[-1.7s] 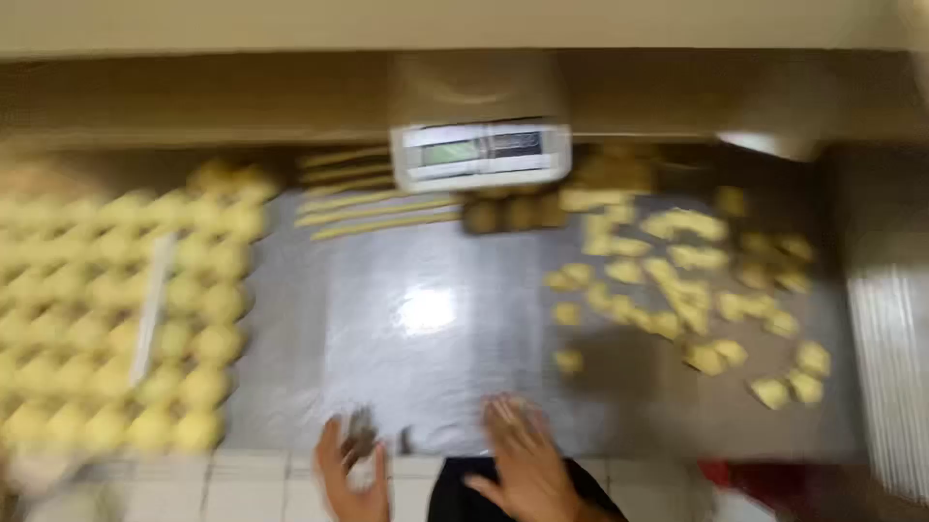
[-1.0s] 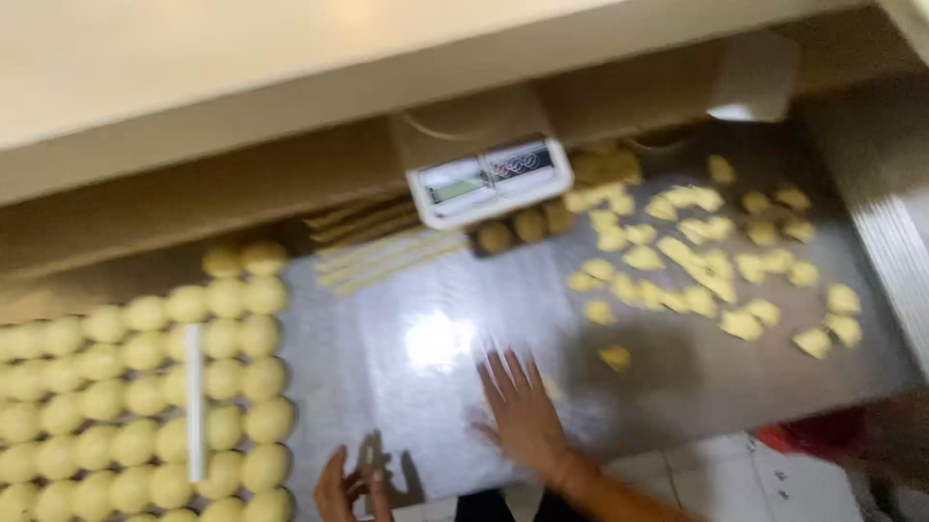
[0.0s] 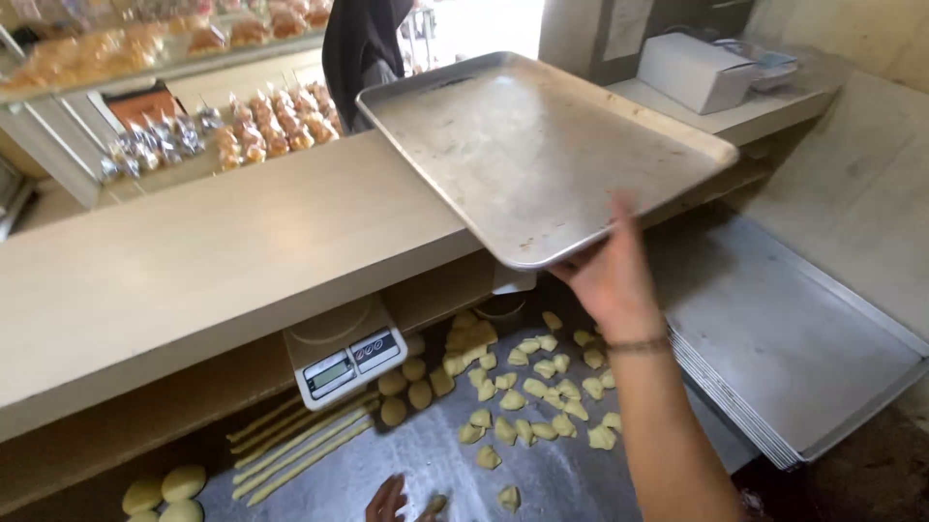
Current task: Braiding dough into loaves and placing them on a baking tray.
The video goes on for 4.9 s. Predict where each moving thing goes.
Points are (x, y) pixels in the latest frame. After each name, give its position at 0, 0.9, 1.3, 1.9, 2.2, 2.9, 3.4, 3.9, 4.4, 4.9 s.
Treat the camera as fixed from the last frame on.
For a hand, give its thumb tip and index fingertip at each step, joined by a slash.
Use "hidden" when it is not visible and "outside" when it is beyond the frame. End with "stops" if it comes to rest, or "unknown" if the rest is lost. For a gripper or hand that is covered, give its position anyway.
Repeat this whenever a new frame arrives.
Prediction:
metal baking tray: (544, 152) (808, 472) (752, 388) stops
dough piece: (433, 507) (433, 507) (433, 507) (384, 521) outside outside outside outside stops
dough piece: (508, 497) (508, 497) (508, 497) (508, 497) (508, 497) (508, 497) (508, 497) (508, 497) (466, 505) (426, 513)
left hand: (440, 504)/(414, 470) (694, 497)/(692, 482) outside/(713, 499) outside outside outside outside outside outside outside
right hand: (617, 207)/(590, 202) outside outside (455, 513)/(428, 476) outside/(428, 509) (433, 498)/(421, 470) outside (384, 491)/(374, 451) outside (392, 513)/(394, 475)

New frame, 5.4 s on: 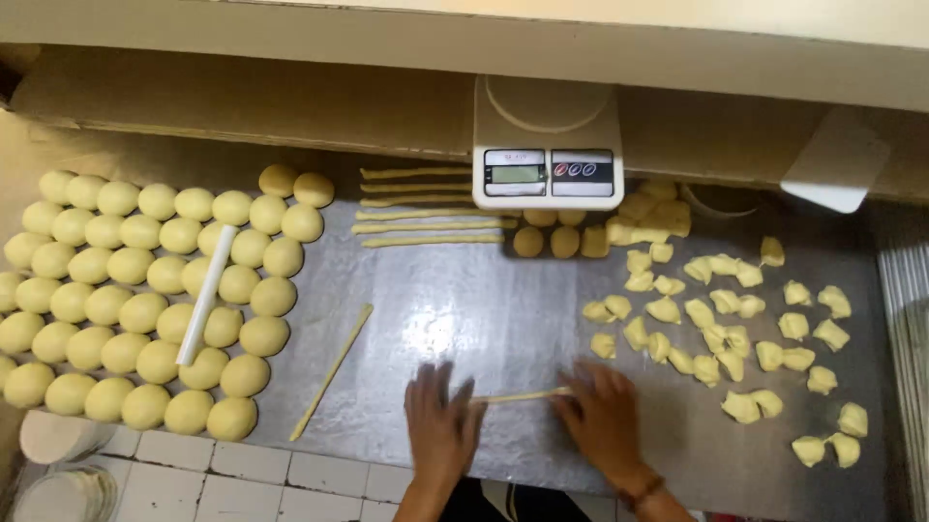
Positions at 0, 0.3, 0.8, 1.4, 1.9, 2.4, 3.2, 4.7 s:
dough piece: (515, 396) (525, 437) (510, 360) (390, 373) (398, 374) stops
dough piece: (602, 345) (602, 345) (602, 345) (602, 345) (596, 337) (573, 349) (537, 368) (363, 383)
left hand: (479, 396)/(475, 375) (526, 462)/(518, 416) (448, 388)/(450, 349) (442, 461)/(428, 434) (431, 495)/(423, 470) (440, 469)/(430, 443) (488, 376)/(494, 366) (377, 467)/(368, 445)
right hand: (557, 390)/(555, 368) (522, 459)/(525, 413) (571, 361)/(567, 351) (369, 326)/(356, 301) (577, 344)/(590, 316) (493, 394)/(512, 338) (581, 382)/(566, 361) (376, 330)/(359, 302)

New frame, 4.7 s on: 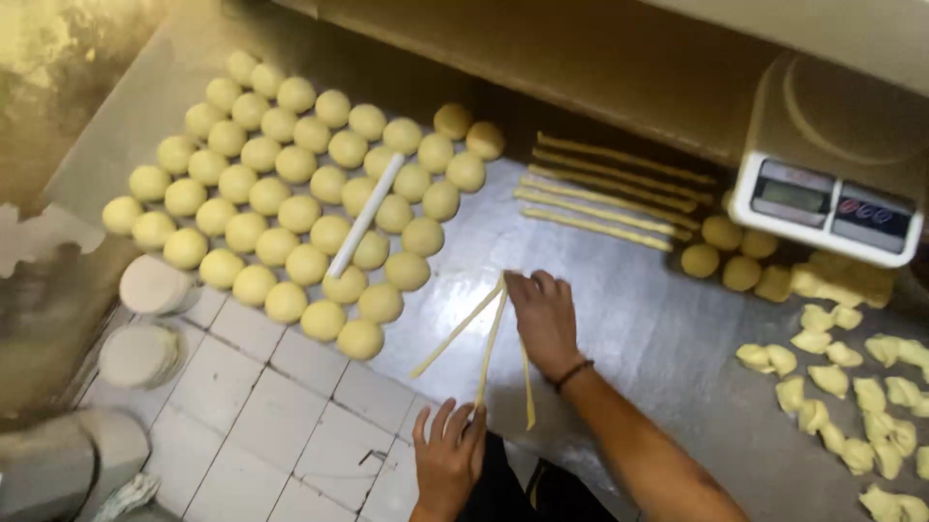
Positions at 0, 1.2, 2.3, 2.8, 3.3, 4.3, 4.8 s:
dough piece: (781, 358) (639, 419) (650, 440) (650, 405) (578, 382) stops
dough piece: (755, 357) (755, 357) (755, 357) (755, 357) (755, 357) (709, 444) (714, 456)
left hand: (483, 428)/(483, 405) (505, 459)/(478, 415) (654, 456)/(655, 408) (609, 415)/(616, 372) (534, 471)/(535, 441) (630, 448)/(638, 423) (654, 450)/(664, 434)
right hand: (516, 298)/(510, 266) (626, 400)/(671, 363) (637, 458)/(666, 410) (716, 408)/(719, 393) (698, 361)/(696, 321) (647, 386)/(684, 350) (761, 487)/(755, 467)

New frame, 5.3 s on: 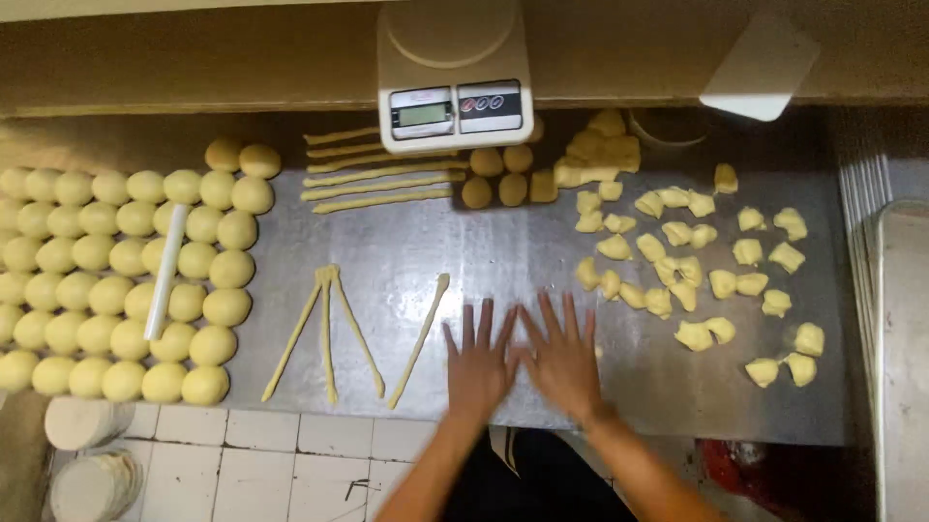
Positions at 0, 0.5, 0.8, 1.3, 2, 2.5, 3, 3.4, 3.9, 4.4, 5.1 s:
dough piece: (530, 354) (490, 345) (463, 338) (478, 330) stops
dough piece: (586, 273) (586, 273) (586, 273) (576, 266) (568, 362) (573, 326) (597, 396) (596, 344) (441, 335) (450, 338) (450, 338)
dough piece: (610, 284) (610, 284) (610, 284) (610, 284) (610, 284) (610, 284) (610, 284) (610, 284) (610, 284) (598, 311) (581, 347)
left hand: (523, 355)/(512, 309) (488, 399)/(477, 369) (514, 422)/(508, 392) (498, 444)/(498, 415) (481, 403)/(468, 377) (540, 336)/(547, 310) (605, 425)/(589, 376) (536, 357)/(546, 314) (455, 411)/(443, 388) (449, 426)/(426, 401) (477, 406)/(457, 379)
right hand: (518, 354)/(523, 310) (512, 296)/(505, 287) (447, 283)/(431, 268) (581, 257)/(591, 225) (523, 366)/(546, 309) (614, 335)/(600, 318) (590, 429)/(600, 378) (648, 348)/(651, 331) (449, 288)/(434, 277) (577, 258)/(590, 224) (543, 321)/(572, 270)

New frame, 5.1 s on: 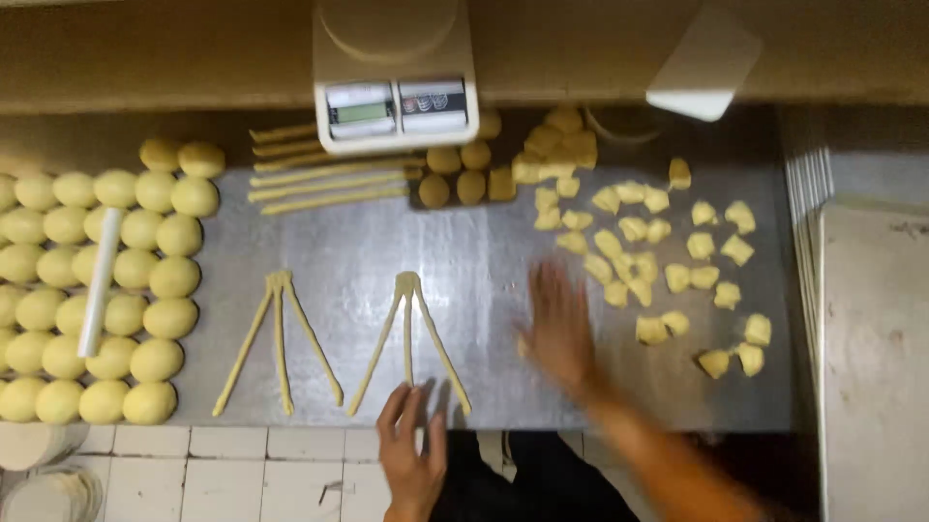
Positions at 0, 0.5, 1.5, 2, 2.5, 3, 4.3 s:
dough piece: (544, 347) (558, 322) (565, 351) (482, 294) stops
dough piece: (572, 242) (572, 242) (572, 242) (568, 243) (564, 244) (579, 366) (561, 386)
left hand: (439, 411)/(418, 384) (524, 337)/(540, 291) (521, 346)/(525, 310) (468, 362)/(464, 327) (491, 394)/(485, 357) (443, 401)/(424, 369) (567, 392)/(554, 348)
right hand: (506, 322)/(535, 270) (569, 323)/(566, 279) (623, 356)/(618, 324) (512, 249)/(508, 240) (571, 259)/(570, 215) (532, 409)/(540, 352) (559, 394)/(567, 345)

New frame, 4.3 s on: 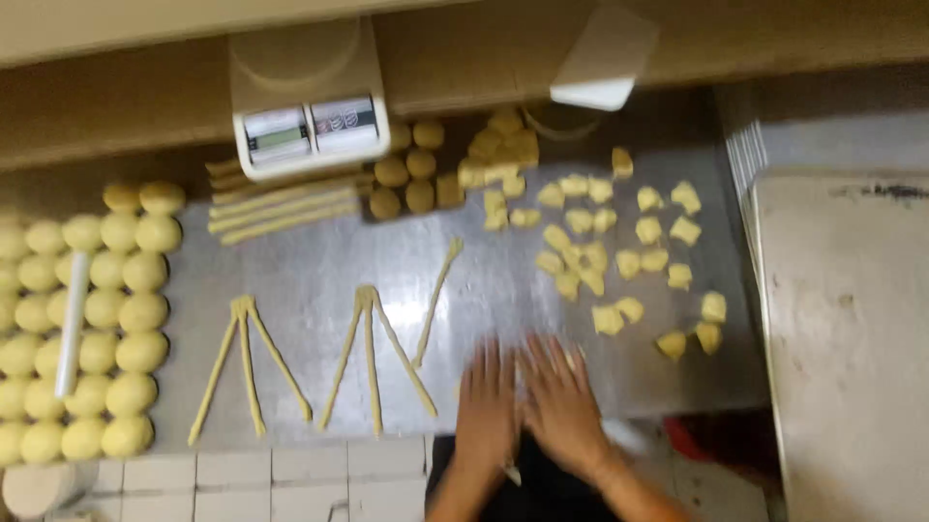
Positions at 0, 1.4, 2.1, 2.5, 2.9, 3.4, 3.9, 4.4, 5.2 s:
dough piece: (520, 386) (491, 293) stops
dough piece: (549, 262) hidden (564, 336) (549, 401) (565, 363) (541, 388) (538, 400) (526, 371) (456, 311)
left hand: (524, 391)/(508, 348) (530, 407)/(520, 362) (471, 428)/(460, 392) (461, 418)/(448, 387) (530, 372)/(551, 335) (544, 394)/(508, 349) (541, 405)/(494, 359) (487, 393)/(474, 343) (482, 413)/(479, 378)
right hand: (517, 393)/(519, 344) (483, 234)/(464, 231) (577, 351)/(569, 325) (522, 416)/(547, 354) (577, 360)/(569, 314) (546, 397)/(553, 351) (533, 417)/(543, 366) (567, 344)/(564, 332) (469, 229)/(475, 232)

